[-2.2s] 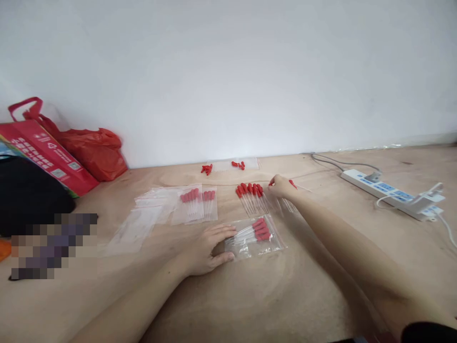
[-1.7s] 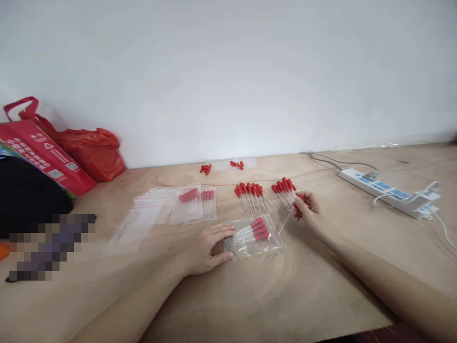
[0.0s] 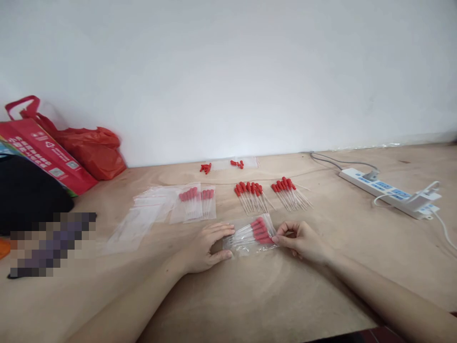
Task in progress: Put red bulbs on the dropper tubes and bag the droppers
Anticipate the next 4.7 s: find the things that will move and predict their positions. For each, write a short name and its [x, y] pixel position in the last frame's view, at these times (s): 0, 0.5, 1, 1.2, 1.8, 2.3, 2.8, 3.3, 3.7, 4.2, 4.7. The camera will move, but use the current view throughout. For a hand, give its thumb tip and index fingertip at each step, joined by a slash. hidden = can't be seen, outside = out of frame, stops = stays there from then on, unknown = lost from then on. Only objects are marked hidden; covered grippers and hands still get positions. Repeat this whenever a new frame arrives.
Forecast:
clear zip bag: [250, 236] [251, 238] [227, 240] [217, 248] [184, 205] stops
clear zip bag: [127, 232] [127, 232] [127, 232] [127, 232] [127, 232] [129, 232] [179, 233] [242, 235] [250, 238] stops
dropper with red bulb: hidden hidden hidden hidden hidden [263, 198] [263, 198] [264, 198] [279, 209] [284, 213] [263, 226]
left hand: [231, 254]/[236, 233] [231, 256]/[237, 236] [228, 241]/[228, 213] [226, 245]/[228, 219] [196, 199]/[187, 194] [153, 218]/[131, 218] unknown
right hand: [271, 239]/[280, 242] [272, 237]/[272, 226] [246, 224]/[246, 213] [232, 221]/[230, 210] [273, 218]/[273, 214] [276, 216]/[274, 216] [273, 202]/[273, 198] [263, 193]/[264, 187] [277, 202]/[285, 184] [282, 204]/[290, 192] [274, 221]/[271, 217]

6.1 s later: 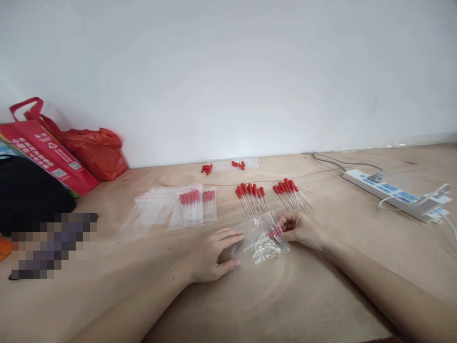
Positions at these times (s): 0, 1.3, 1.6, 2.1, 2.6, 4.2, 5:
dropper with red bulb: [264, 238] [261, 249] stops
dropper with red bulb: [265, 200] [264, 199] [286, 201] [290, 216] [267, 229] [257, 243] [257, 243]
dropper with red bulb: hidden hidden [262, 201] [262, 201] [262, 201] hidden [287, 215]
left hand: [238, 265]/[245, 239] [238, 264]/[246, 253] [238, 263]/[246, 253] [239, 263]/[246, 245] [239, 264]/[248, 237] [239, 266]/[245, 247] [240, 265]/[246, 242]
right hand: [276, 241]/[279, 233] [261, 191]/[262, 192] [286, 183]/[285, 180] [296, 199]/[298, 199] [280, 222]/[284, 219] unknown

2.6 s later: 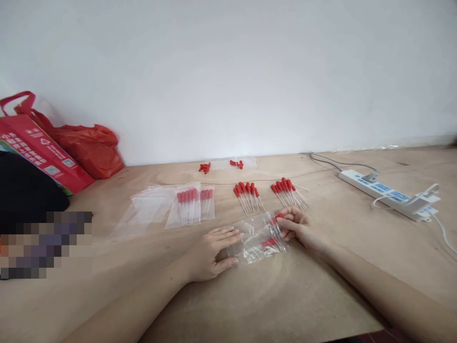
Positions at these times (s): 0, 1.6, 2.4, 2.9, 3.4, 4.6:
dropper with red bulb: [265, 228] [255, 241] [255, 242] hidden hidden hidden
dropper with red bulb: [259, 200] hidden [284, 214] [257, 237] stops
dropper with red bulb: hidden hidden [254, 197] [254, 197] [254, 197] [280, 214]
left hand: [236, 262]/[245, 236] [237, 264]/[243, 245] [237, 263]/[244, 241] unknown

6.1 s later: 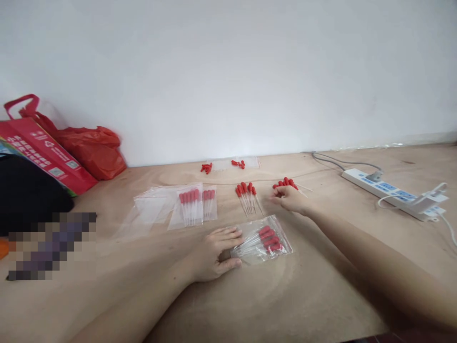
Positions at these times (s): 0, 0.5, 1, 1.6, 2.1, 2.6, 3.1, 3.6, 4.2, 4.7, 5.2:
clear zip bag: [261, 240] [261, 240] [261, 240] [260, 240] [259, 239] [259, 239] [261, 240] [239, 266] [204, 203] stops
clear zip bag: [135, 222] [135, 222] [135, 222] [135, 222] [135, 222] [135, 222] [135, 222] [135, 222] [135, 222] [135, 223] [187, 228]
dropper with red bulb: [251, 197] [252, 194] [296, 209] [273, 220] [260, 230] [255, 232] [255, 232] hidden hidden hidden hidden
left hand: [240, 264]/[247, 241] [240, 265]/[247, 241] [241, 264]/[247, 241] [240, 263]/[247, 241] [241, 263]/[249, 238] [241, 264]/[247, 238] [244, 246]/[246, 226] [252, 242]/[246, 231] [203, 183]/[199, 179] [158, 206]/[141, 201] unknown
right hand: [269, 201]/[271, 202] [248, 180]/[251, 185] [309, 185]/[308, 193] [288, 203]/[288, 211] [276, 225]/[273, 220] [268, 223]/[268, 225] [269, 226]/[274, 223] [250, 229]/[253, 224] [264, 226]/[266, 226] [267, 211]/[267, 209] [253, 198]/[253, 192]

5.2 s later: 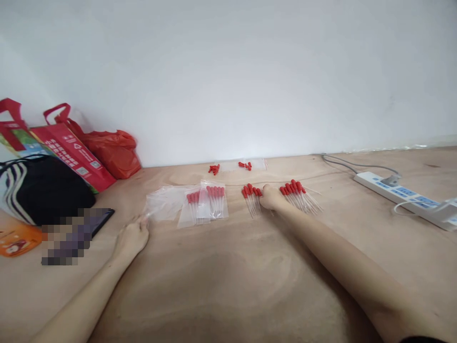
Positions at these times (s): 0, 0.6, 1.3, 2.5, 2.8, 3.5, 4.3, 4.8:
clear zip bag: [196, 225] [263, 235] [260, 235] [262, 235] [262, 235] [265, 234] [268, 229] [271, 250]
dropper with red bulb: [262, 200] [299, 212] [290, 217] [269, 235] [262, 235] [266, 237] [268, 238] [273, 250]
right hand: [260, 199]/[259, 194] [301, 202]/[306, 196] [296, 207]/[296, 203] [278, 235]/[279, 228] [277, 224]/[278, 229] [282, 225]/[283, 230] [289, 213]/[291, 220] [284, 222]/[285, 229]

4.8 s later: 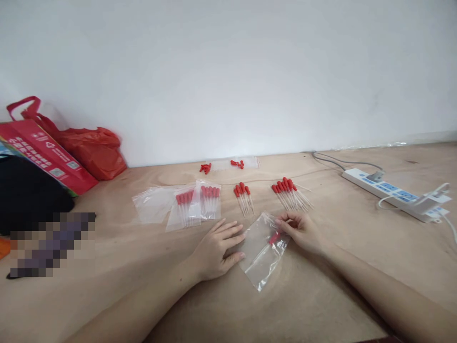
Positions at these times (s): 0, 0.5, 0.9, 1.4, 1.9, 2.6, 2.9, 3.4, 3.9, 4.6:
clear zip bag: [263, 251] [258, 241] [255, 239] [255, 239] [255, 239] [254, 237] [253, 236] [253, 237] [253, 240] [254, 240]
dropper with red bulb: [265, 250] [257, 246] [252, 244] [252, 244] [252, 244] [253, 244] [252, 242] [252, 243] [251, 246] [251, 249]
dropper with red bulb: [251, 198] [251, 198] [250, 198] [271, 194] [287, 214] [270, 217] [262, 226] [251, 237] [251, 241] [250, 242]
left hand: [243, 255]/[247, 238] [244, 258]/[252, 238] [241, 262]/[249, 237] [242, 264]/[250, 238] [242, 263]/[250, 237] [242, 263]/[246, 228] [242, 264]/[246, 228] [241, 261]/[246, 229] [231, 245]/[243, 231] [239, 263]/[247, 237]
right hand: [275, 222]/[277, 228] [270, 208]/[271, 210] [247, 191]/[249, 189] [266, 188]/[263, 188] [289, 203]/[294, 195] [280, 208]/[286, 206] [273, 222]/[275, 221] [266, 235]/[261, 234] [268, 245]/[263, 235] [241, 187]/[244, 187]

